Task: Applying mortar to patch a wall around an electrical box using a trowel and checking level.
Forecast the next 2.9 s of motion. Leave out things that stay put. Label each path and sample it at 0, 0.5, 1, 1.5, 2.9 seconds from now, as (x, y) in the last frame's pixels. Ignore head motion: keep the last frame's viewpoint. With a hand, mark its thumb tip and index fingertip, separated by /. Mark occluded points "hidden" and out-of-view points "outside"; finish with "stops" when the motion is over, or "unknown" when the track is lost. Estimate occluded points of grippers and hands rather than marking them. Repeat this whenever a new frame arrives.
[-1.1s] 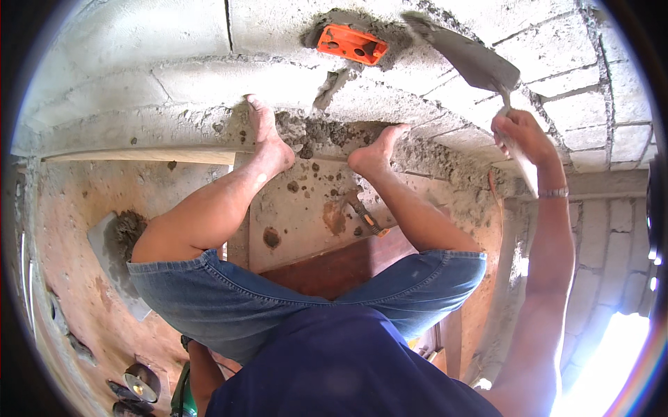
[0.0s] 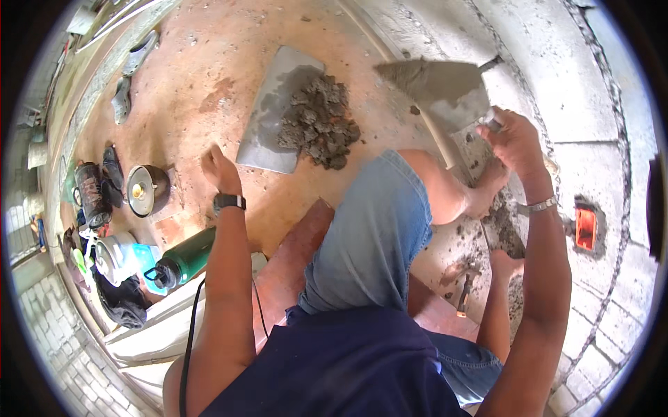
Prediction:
metal trowel with wooden handle: (453, 94) (400, 126) (386, 135) (375, 142) (543, 239)
left hand: (214, 141)/(221, 147) (246, 170)/(232, 168) (247, 171)/(231, 170) (251, 171)/(233, 169) (232, 161)/(227, 169)
right hand: (484, 126)/(491, 111) (433, 135)/(435, 126) (416, 142)/(415, 132) (402, 149)/(403, 138) (527, 268)/(537, 261)

